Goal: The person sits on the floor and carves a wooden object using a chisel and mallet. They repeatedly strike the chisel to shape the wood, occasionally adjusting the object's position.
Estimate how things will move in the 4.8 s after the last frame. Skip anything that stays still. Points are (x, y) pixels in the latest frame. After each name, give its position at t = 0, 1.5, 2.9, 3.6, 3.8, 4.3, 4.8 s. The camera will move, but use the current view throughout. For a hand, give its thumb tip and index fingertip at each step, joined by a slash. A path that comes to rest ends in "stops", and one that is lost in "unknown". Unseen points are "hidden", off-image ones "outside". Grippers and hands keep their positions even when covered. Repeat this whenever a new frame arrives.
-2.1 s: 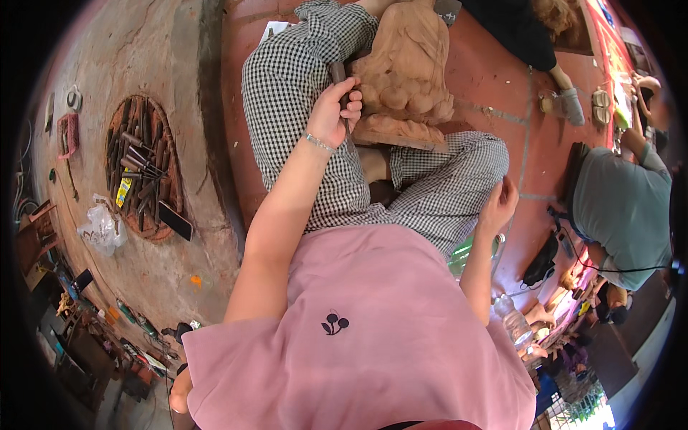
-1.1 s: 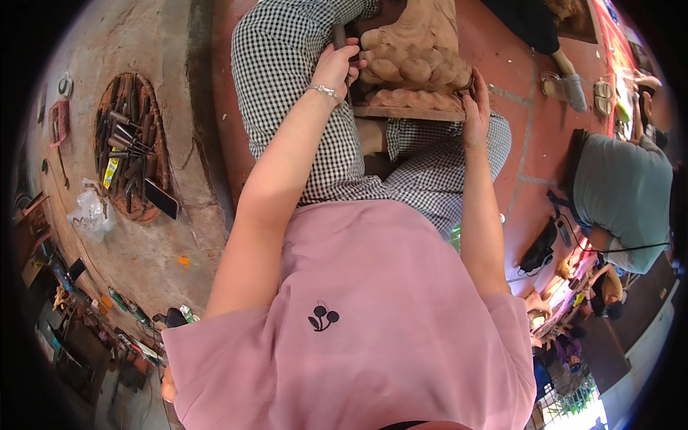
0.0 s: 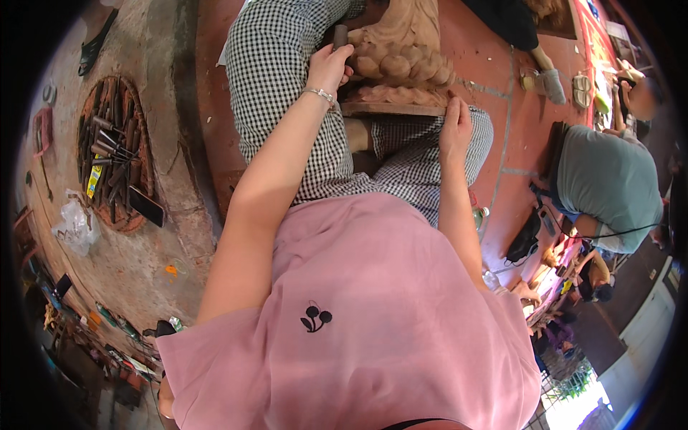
carved wooden statue: (400, 58) (381, 40) stops
dark-handled chisel: (341, 54) (457, 56) (442, 71) hidden hidden hidden hidden
long dark wooden mallet: hidden hidden (549, 92) (552, 99) (544, 100) (559, 106) (553, 108)
left hand: (353, 45)/(351, 49) (500, 13)/(487, 29) (507, 51)/(492, 54) (506, 57)/(495, 62) (506, 58)/(496, 63) (510, 47)/(500, 49) (509, 53)/(492, 59)
right hand: (455, 100)/(449, 92) (440, 184)/(444, 181) (531, 108)/(543, 100) (529, 116)/(541, 107) (528, 117)/(540, 109) (530, 123)/(544, 120) (525, 120)/(538, 116)

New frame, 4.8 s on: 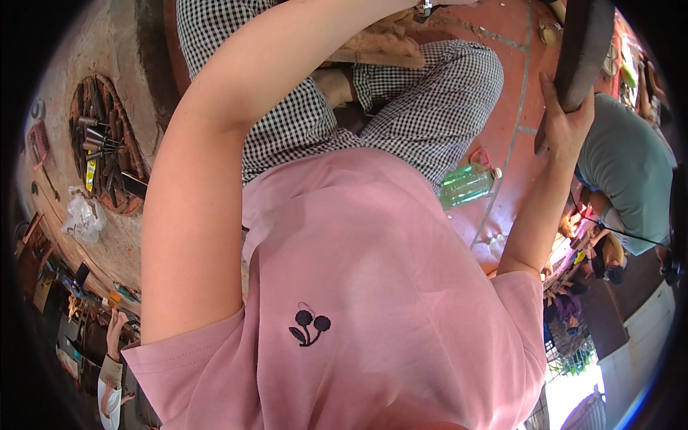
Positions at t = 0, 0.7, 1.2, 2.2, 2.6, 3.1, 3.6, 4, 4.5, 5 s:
dark-handled chisel: hidden (481, 7) outside outside outside outside (494, 52) (488, 42) (484, 37) (478, 27)
long dark wooden mallet: (578, 64) (553, 49) (539, 78) (500, 62) (501, 63) (485, 115) (483, 95) (534, 87) (574, 89) (559, 67)
left hand: outside (521, 32)/(517, 26) (501, 3)/(483, 5) outside outside (531, 4)/outside (529, 75)/(516, 67) (531, 60)/(515, 54) (527, 50)/(512, 46) (521, 34)/(516, 28)
right hand: (542, 73)/(559, 71) (546, 89)/(566, 76) (517, 81)/(524, 73) (490, 55)/(486, 62) (492, 58)/(487, 66) (490, 66)/(478, 70) (485, 70)/(472, 69) (514, 86)/(512, 78) (541, 94)/(554, 84) (541, 100)/(563, 89)

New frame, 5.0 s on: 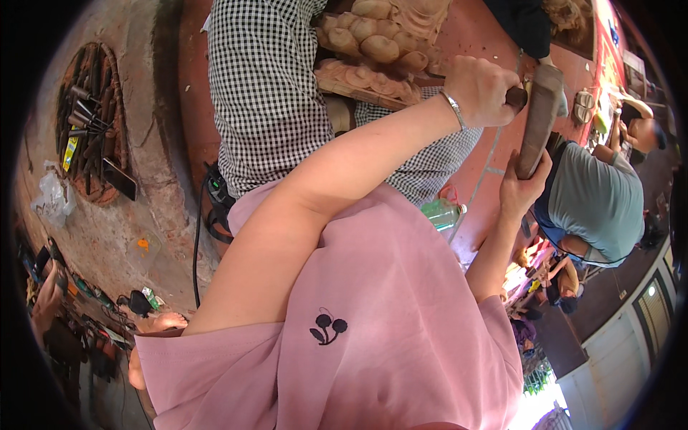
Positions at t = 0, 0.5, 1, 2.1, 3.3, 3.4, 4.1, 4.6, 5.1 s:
dark-handled chisel: (478, 87) (481, 85) (481, 83) (482, 110) (480, 90) (480, 90) (482, 122) (480, 39) (439, 55)
long dark wooden mallet: (537, 127) (545, 131) (541, 129) (547, 171) (537, 142) (529, 137) (534, 167) (460, 147) (457, 152)
left hand: (513, 99)/(511, 93) (511, 93)/(510, 87) (510, 90)/(507, 83) (505, 130)/(503, 127) (518, 92)/(499, 95) (518, 93)/(499, 95) (497, 143)/(497, 135) (507, 68)/(492, 57) (421, 72)/(415, 46)
right hand: (516, 152)/(537, 145) (516, 153)/(536, 147) (513, 150)/(530, 145) (506, 163)/(527, 163) (499, 159)/(521, 154) (499, 159)/(521, 154) (492, 163)/(516, 161) (442, 153)/(445, 147) (446, 150)/(445, 142)

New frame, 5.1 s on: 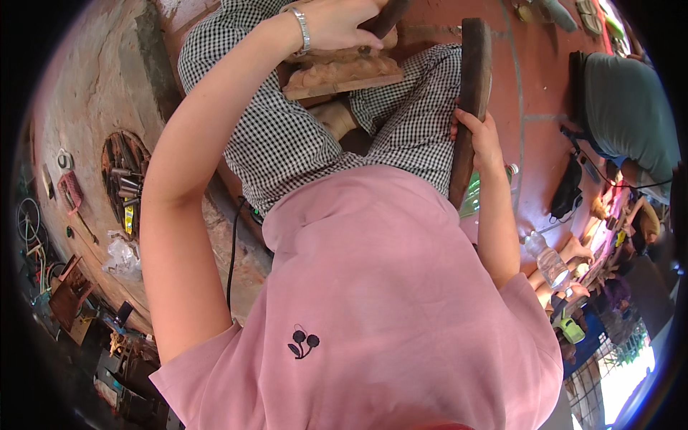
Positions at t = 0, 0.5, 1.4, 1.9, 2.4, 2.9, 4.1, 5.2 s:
dark-handled chisel: (384, 19) (394, 23) (412, 34) (416, 32) (418, 29) (418, 27) (420, 36) outside
long dark wooden mallet: (471, 107) (473, 111) (500, 68) (504, 70) (525, 74) (543, 71) (520, 81) (479, 101)
left hand: (375, 44)/(360, 24) (398, 34)/(402, 5) (388, 43)/(416, 15) (391, 40)/(420, 12) (391, 34)/(419, 9) (392, 39)/(420, 12) (394, 40)/(420, 21) (378, 12)/outside
right hand: (458, 110)/(456, 103) (458, 113)/(460, 111) (516, 101)/(536, 79) (513, 104)/(534, 84) (511, 101)/(534, 81) (505, 103)/(528, 81) (503, 111)/(527, 92) (463, 111)/(468, 101)

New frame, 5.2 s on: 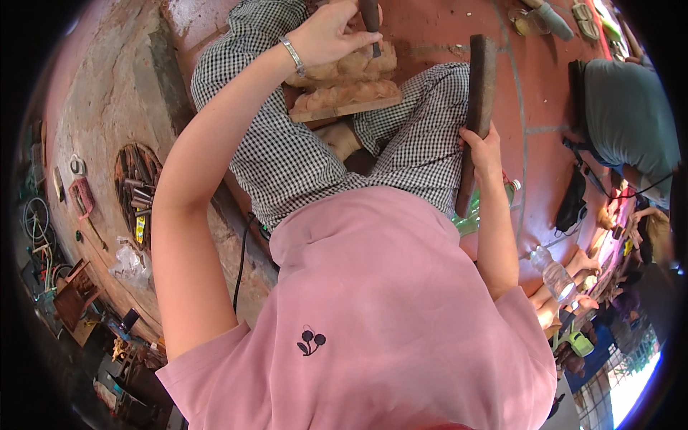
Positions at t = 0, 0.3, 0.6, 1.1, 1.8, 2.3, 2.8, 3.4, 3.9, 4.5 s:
dark-handled chisel: (371, 19) (367, 19) (374, 48) (364, 47) (373, 36) (370, 35) (363, 25) (352, 15) (362, 6) (395, 29)
long dark wooden mallet: (477, 118) (478, 119) (471, 119) (462, 112) (460, 112) (462, 110) (462, 112) (463, 112) (461, 100) (500, 121)
left hand: (375, 37)/(370, 22) (379, 43)/(373, 32) (375, 68)/(375, 59) (366, 64)/(368, 54) (377, 55)/(375, 49) (378, 53)/(374, 46) (375, 45)/(373, 37) (363, 37)/(361, 30) (371, 37)/(364, 35) (388, 53)/(387, 41)
right hand: (462, 130)/(467, 119) (462, 127)/(467, 118) (456, 127)/(462, 116) (448, 117)/(453, 108) (448, 120)/(455, 107) (449, 119)/(455, 106) (450, 117)/(453, 105) (450, 110)/(452, 102) (448, 110)/(451, 105) (482, 122)/(487, 117)

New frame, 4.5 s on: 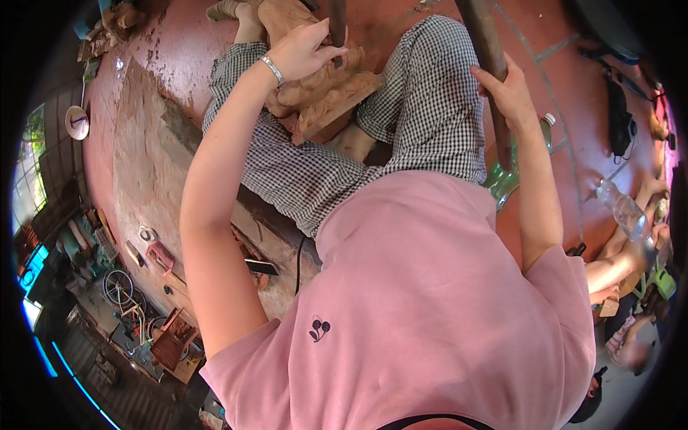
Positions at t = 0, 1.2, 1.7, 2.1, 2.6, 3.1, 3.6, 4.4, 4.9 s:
dark-handled chisel: (338, 26) (351, 38) (347, 39) (337, 39) (361, 44) (362, 44) (366, 46) (358, 47) (354, 49)
long dark wooden mallet: (490, 59) (468, 41) (492, 47) (496, 53) (468, 51) (467, 57) (464, 59) (479, 61) (492, 59)
left hand: (344, 50)/(338, 40) (348, 56)/(346, 40) (350, 48)/(348, 35) (353, 49)/(346, 35) (352, 55)/(359, 33) (353, 57)/(356, 36) (354, 60)/(359, 33) (350, 59)/(352, 39) (354, 54)/(354, 41)
right hand: (471, 69)/(477, 61) (482, 60)/(483, 20) (471, 58)/(482, 40) (474, 64)/(488, 35) (481, 64)/(482, 20) (483, 77)/(482, 29) (470, 73)/(481, 36) (461, 78)/(482, 50) (467, 76)/(487, 51)

